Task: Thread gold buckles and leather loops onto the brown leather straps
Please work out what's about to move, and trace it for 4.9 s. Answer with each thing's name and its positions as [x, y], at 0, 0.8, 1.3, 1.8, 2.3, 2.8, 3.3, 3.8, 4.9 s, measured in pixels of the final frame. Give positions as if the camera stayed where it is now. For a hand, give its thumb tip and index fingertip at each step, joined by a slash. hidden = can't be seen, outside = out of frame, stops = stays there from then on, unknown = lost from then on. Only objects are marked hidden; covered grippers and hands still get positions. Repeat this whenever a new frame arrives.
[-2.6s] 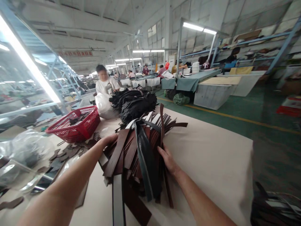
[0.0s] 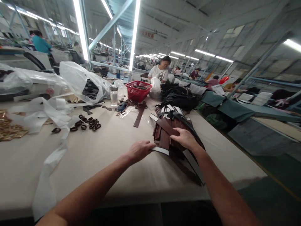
brown leather strap with white patch: [165, 153] [102, 148] [103, 165] [107, 164] [123, 149] [123, 148] [122, 148] [126, 159] [125, 157]
brown leather strap with white patch: [174, 132] [134, 130] [130, 133] [130, 133] [135, 134] [134, 129] [132, 115] [122, 138] [126, 146]
brown leather strap with white patch: [176, 139] [141, 162] [140, 163] [140, 163] [140, 163] [140, 163] [140, 163] [140, 163] [133, 135]
left hand: [152, 150]/[156, 147] [100, 159]/[104, 158] [105, 166]/[112, 159] [101, 135]/[112, 134] [119, 126]/[118, 124] [115, 124]/[119, 124] [111, 123]/[118, 124] [109, 124]/[119, 123] [115, 121]/[123, 123]
right hand: [170, 136]/[170, 131] [139, 143]/[140, 135] [117, 144]/[111, 135] [109, 147]/[101, 142] [130, 127]/[135, 123] [130, 117]/[131, 119] [130, 103]/[132, 103] [124, 137]/[120, 139] [127, 121]/[129, 127]

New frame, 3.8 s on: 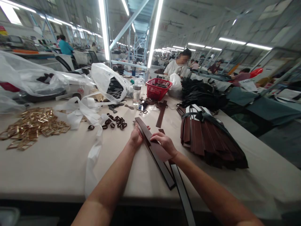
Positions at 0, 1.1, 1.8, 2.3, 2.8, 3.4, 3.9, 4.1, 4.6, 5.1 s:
bundle of brown leather straps: [209, 137] [209, 137] [209, 137] [209, 137] [209, 137] [209, 137] [200, 143] [200, 145] [200, 140] [209, 136]
dark green fabric tie: [201, 116] [201, 116] [201, 116] [201, 116] [201, 116] [201, 116] [197, 119] [196, 121] [191, 122] [195, 121]
brown leather strap with white patch: [158, 161] [156, 159] [155, 158] [154, 158] [153, 153] [148, 145] [155, 133] stops
brown leather strap with white patch: [153, 140] [156, 148] [157, 152] [154, 152] [155, 146] [154, 146] [157, 132] stops
brown leather strap with white patch: [175, 169] [167, 138] [160, 153] [158, 152] [157, 148] [157, 149] [154, 131] stops
brown leather strap with white patch: [161, 115] [161, 115] [162, 113] [162, 109] [162, 153] [152, 147] [160, 131] stops
left hand: [136, 123]/[145, 123] [141, 121]/[148, 123] [147, 125]/[147, 124] [147, 124]/[147, 124] [143, 122]/[150, 123] [147, 126]/[140, 119] unknown
right hand: [154, 139]/[150, 140] [156, 122]/[157, 128] [159, 117]/[161, 119] [162, 108]/[162, 109] [156, 124]/[156, 124] [179, 128]/[176, 119] [231, 130]/[224, 132] [225, 131]/[218, 133] [226, 133]/[217, 139] [236, 136]/[227, 138]

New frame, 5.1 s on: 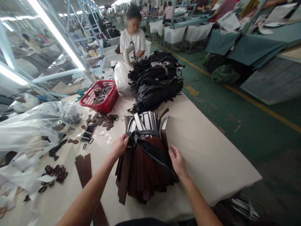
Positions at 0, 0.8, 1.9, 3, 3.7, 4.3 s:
bundle of brown leather straps: [145, 157] [135, 145] [135, 145] [135, 145] [137, 147] [139, 144]
dark green fabric tie: [136, 137] [138, 137] [150, 138] [173, 128] [178, 131] [178, 131]
left hand: [128, 137]/[128, 140] [128, 133]/[126, 144] [132, 136]/[134, 131] [93, 115]/[92, 121] [129, 137]/[126, 136] [139, 133]/[131, 129]
right hand: [169, 149]/[169, 146] [141, 143]/[141, 138] [147, 129]/[144, 136] [199, 105]/[204, 110] [154, 134]/[158, 135] [153, 129]/[156, 132]

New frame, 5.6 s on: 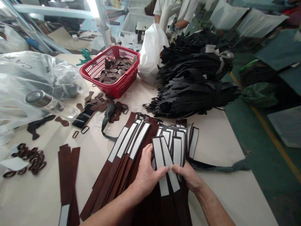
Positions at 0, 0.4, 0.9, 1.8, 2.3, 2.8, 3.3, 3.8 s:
bundle of brown leather straps: [153, 176] [149, 179] [148, 172] [148, 169] [148, 168] [147, 172] [147, 174] [150, 175]
left hand: [167, 167]/[155, 145] [167, 173]/[160, 152] [141, 162]/[130, 145] unknown
right hand: [173, 166]/[166, 156] [173, 177]/[163, 161] [149, 168]/[152, 151] [197, 172]/[195, 171] [164, 164]/[171, 159] [197, 178]/[196, 171] [178, 167]/[178, 162] [173, 150]/[171, 160]

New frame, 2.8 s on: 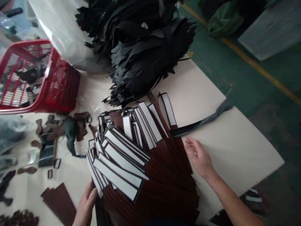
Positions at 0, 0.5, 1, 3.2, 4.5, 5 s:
bundle of brown leather straps: [137, 166] [138, 168] [136, 172] [151, 175] hidden [184, 182]
right hand: [182, 145]/[181, 137] [162, 145]/[164, 137] [147, 134]/[154, 142] [195, 160]/[185, 155] unknown

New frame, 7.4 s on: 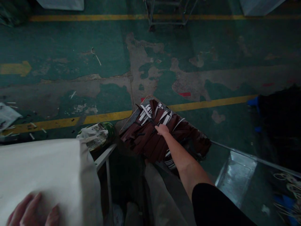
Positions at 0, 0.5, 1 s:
right hand: [153, 126]/[157, 129] [155, 127]/[158, 129] [162, 134]/[166, 138]

